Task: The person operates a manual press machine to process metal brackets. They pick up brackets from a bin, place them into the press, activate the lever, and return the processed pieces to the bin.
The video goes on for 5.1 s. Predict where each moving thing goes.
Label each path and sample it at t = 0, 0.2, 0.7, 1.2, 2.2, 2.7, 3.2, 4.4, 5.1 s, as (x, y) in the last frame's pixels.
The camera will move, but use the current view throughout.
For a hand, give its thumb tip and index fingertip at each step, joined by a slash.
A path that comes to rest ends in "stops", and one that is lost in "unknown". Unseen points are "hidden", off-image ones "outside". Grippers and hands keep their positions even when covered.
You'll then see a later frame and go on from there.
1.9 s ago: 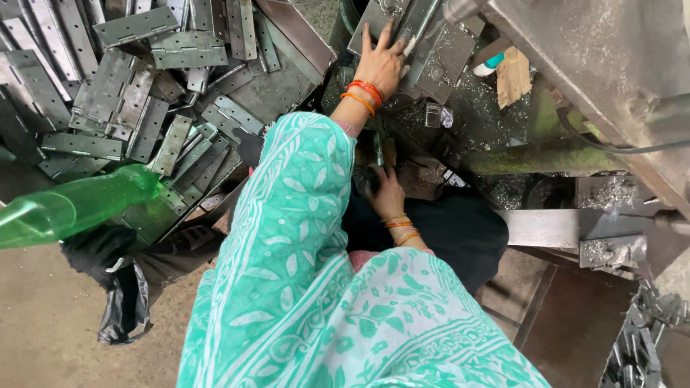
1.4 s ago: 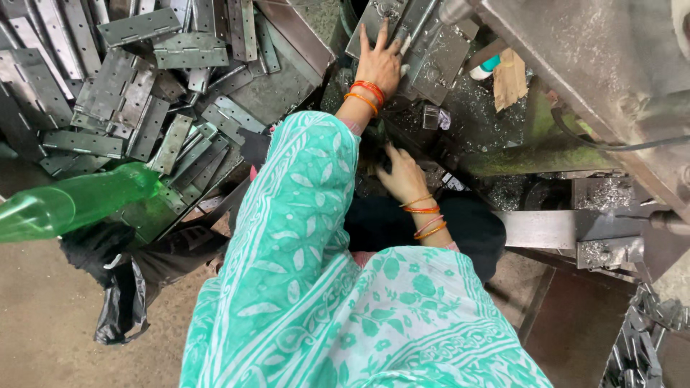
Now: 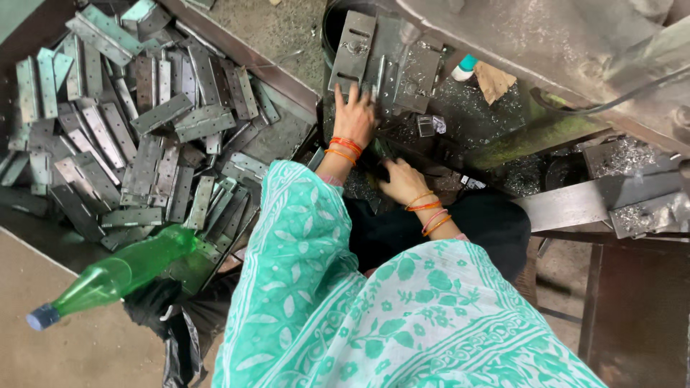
steel hinge: (378, 81) (377, 80) (384, 118) (395, 93) (381, 68) (385, 53) (389, 47) (391, 44) (390, 29)
machine lever with black knob: (382, 167) (388, 164) (397, 152) (397, 152) (377, 173) (377, 170) (384, 150) (379, 177) (368, 165)
left hand: (372, 114)/(370, 96) (370, 104)/(369, 93) (366, 104)/(367, 90) (361, 90)/(353, 71) (376, 106)/(376, 78) (384, 82)/(375, 76) (383, 76)/(383, 67) (395, 70)/(383, 52) (248, 161)/(239, 149)
right hand: (383, 184)/(384, 163) (378, 183)/(382, 165) (383, 151)/(396, 131) (415, 114)/(421, 100) (375, 200)/(376, 176) (376, 193)/(379, 171) (386, 173)/(392, 153) (381, 196)/(380, 177) (390, 159)/(391, 145)

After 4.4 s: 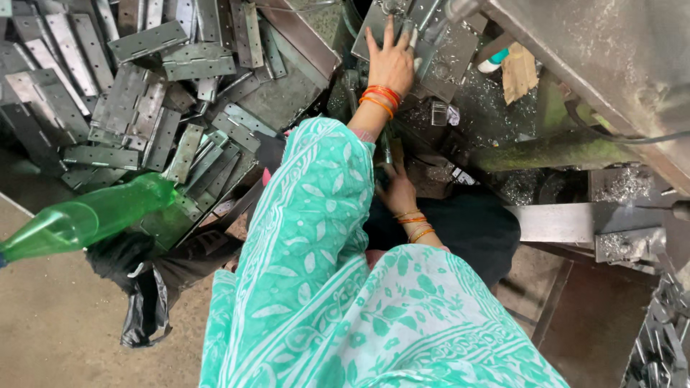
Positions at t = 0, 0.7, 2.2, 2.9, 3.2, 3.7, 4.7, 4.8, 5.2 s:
steel hinge: (425, 27) (431, 11) hidden hidden hidden hidden hidden hidden hidden
steel hinge: (245, 127) (244, 129) (427, 50) (424, 40) (424, 31) (425, 32) (430, 17) stops
machine lever with black knob: (385, 175) (396, 160) (403, 159) (391, 172) (399, 154) (394, 162) (400, 153) (391, 168) (389, 170)
left hand: (420, 57)/(412, 33) (241, 124)/(233, 109) (408, 94)/(412, 81) (410, 82)/(407, 62) (416, 63)/(406, 51) (408, 63)/(406, 58) (422, 44)/(416, 30) (423, 41)/(415, 32) (422, 41)/(420, 23)
right hand: (376, 187)/(380, 167) (397, 155)/(401, 139) (393, 168)/(401, 150) (383, 184)/(388, 160) (393, 167)/(401, 147) (389, 180)/(396, 154) (394, 167)/(403, 146) (384, 177)/(393, 157) (380, 182)/(387, 162)

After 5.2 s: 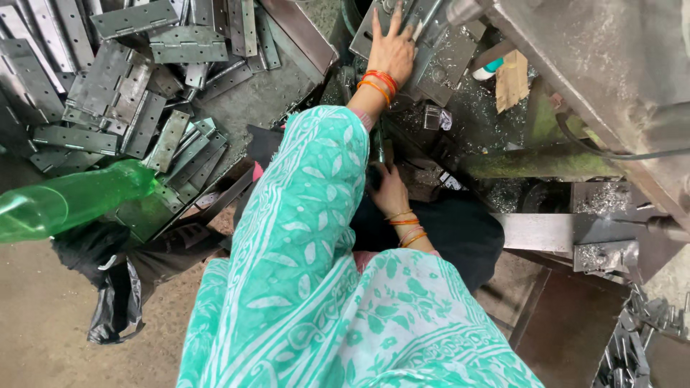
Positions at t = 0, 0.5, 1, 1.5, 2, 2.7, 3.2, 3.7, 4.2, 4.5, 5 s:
steel hinge: (427, 22) (402, 65) (406, 70) (442, 82) (402, 60) (406, 54) (408, 51) (415, 40) (415, 39) (424, 24) (424, 31)
machine lever with black knob: (376, 172) (382, 161) (386, 162) (397, 174) (397, 174) (378, 168) (370, 178) (387, 157) (377, 170) (385, 157) (380, 169)
left hand: (416, 45)/(415, 27) (387, 107)/(381, 102) (394, 97)/(400, 82) (413, 68)/(412, 51) (393, 94)/(390, 69) (394, 90)/(389, 74) (394, 86)/(392, 68) (404, 73)/(401, 53) (399, 70)/(398, 59) (408, 52)/(412, 41) (408, 68)/(406, 49)
right hand: (366, 183)/(375, 164) (377, 173)/(385, 154) (376, 166)/(388, 149) (443, 104)/(455, 98) (395, 115)/(397, 94) (373, 181)/(378, 157) (362, 186)/(370, 163) (380, 164)/(389, 145) (373, 183)/(380, 159) (379, 169)/(388, 150) (371, 179)/(379, 159)

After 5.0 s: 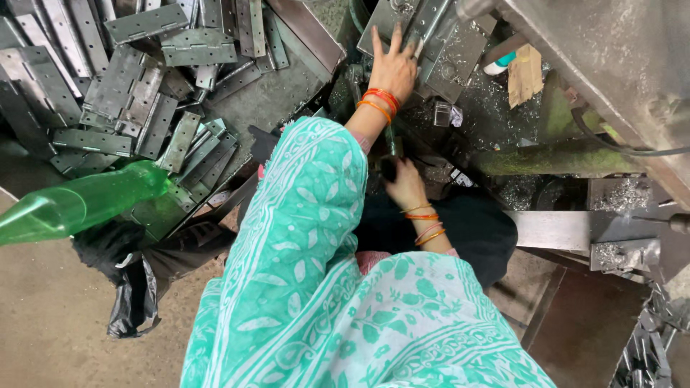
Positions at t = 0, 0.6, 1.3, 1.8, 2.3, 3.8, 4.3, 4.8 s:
steel hinge: (433, 26) (434, 21) (444, 10) stops
steel hinge: (180, 141) (180, 141) (180, 141) (184, 126) (248, 101) (264, 85) stops
green plastic bottle: (78, 203) (78, 203) (78, 203) (78, 203) (78, 203) hidden (54, 138) (136, 203)
machine lever with black knob: (389, 167) (385, 172) (412, 144) (411, 142) (411, 142) (407, 143) (404, 141) (414, 142)
left hand: (417, 65)/(415, 45) (423, 49)/(418, 25) (245, 146)/(230, 125) (206, 154)/(190, 140) (256, 110)/(251, 103) unknown
right hand: (381, 177)/(388, 157) (374, 181)/(381, 161) (403, 147)/(407, 133) (403, 146)/(408, 133) (404, 147)/(408, 133) (399, 149)/(404, 133) (397, 147)/(401, 132) (405, 148)/(410, 133)

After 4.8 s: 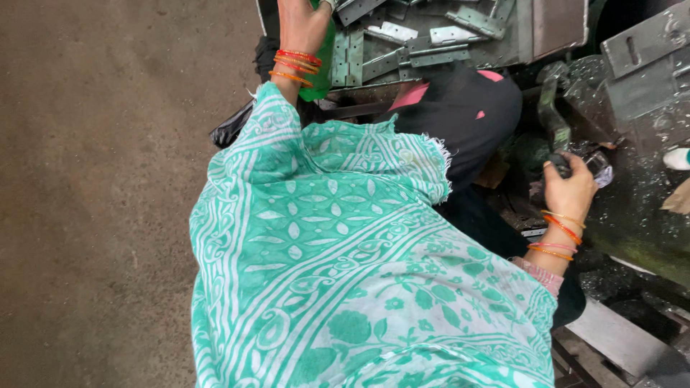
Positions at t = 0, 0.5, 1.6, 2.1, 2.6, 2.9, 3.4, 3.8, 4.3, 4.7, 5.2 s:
steel hinge: (347, 57) (347, 57) (350, 47) (354, 39) (343, 37) (355, 37) (474, 24) (572, 92) (605, 85) (612, 86) (616, 87)
green plastic bottle: (313, 45) (303, 55) (275, 42) stops
machine lever with black knob: (561, 162) (556, 166) (550, 171) (550, 172) (540, 174) (533, 174) (523, 172) (528, 167) (531, 161) (532, 160) (496, 171)
left hand: outside (309, 25)/(281, 1) (366, 75)/(352, 38) (369, 70)/(359, 43) (357, 59)/(343, 21) (363, 43)/(342, 8) (473, 37)/outside (582, 84)/(608, 52) (569, 123)/(591, 95) (574, 97)/(613, 82) (587, 106)/(603, 84)
right hand: (548, 162)/(562, 153) (545, 169)/(558, 158) (538, 170)/(553, 161) (538, 170)/(551, 160) (528, 178)/(551, 165) (520, 180)/(542, 167) (503, 180)/(526, 167) (512, 175)/(534, 160) (513, 173)/(534, 154) (516, 168)/(537, 155) (480, 176)/(501, 162)

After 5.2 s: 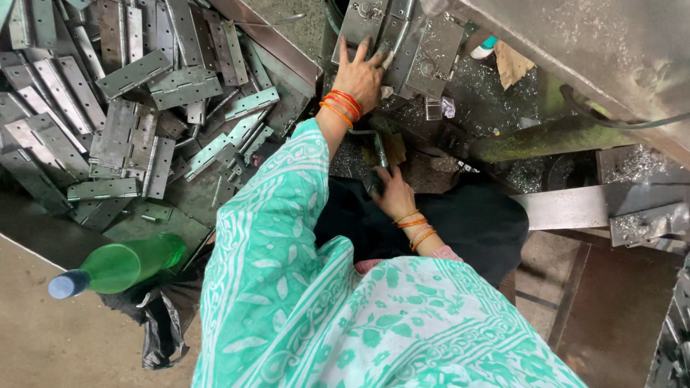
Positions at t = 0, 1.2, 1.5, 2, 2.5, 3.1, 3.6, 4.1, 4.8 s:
steel hinge: (398, 45) (411, 13) (408, 23) (407, 17) (410, 7) (401, 15) (386, 72) (396, 90) (387, 57)
machine lever with black knob: (378, 178) (382, 176) (386, 170) (387, 169) (386, 168) (385, 156) (384, 159) (403, 174) (403, 174)
left hand: (385, 90)/(381, 66) (402, 46)/(399, 35) (398, 65)/(390, 56) (399, 43)/(394, 30) (403, 44)/(399, 21) (397, 60)/(393, 33) (376, 104)/(370, 91) (379, 77)/(370, 68) (379, 76)/(375, 57)
right hand: (372, 191)/(376, 168) (377, 185)/(381, 161) (382, 183)/(386, 156) (381, 181)/(387, 161) (378, 181)/(383, 159) (381, 173)/(387, 151) (378, 173)/(385, 155) (408, 124)/(417, 108) (382, 108)/(383, 84)

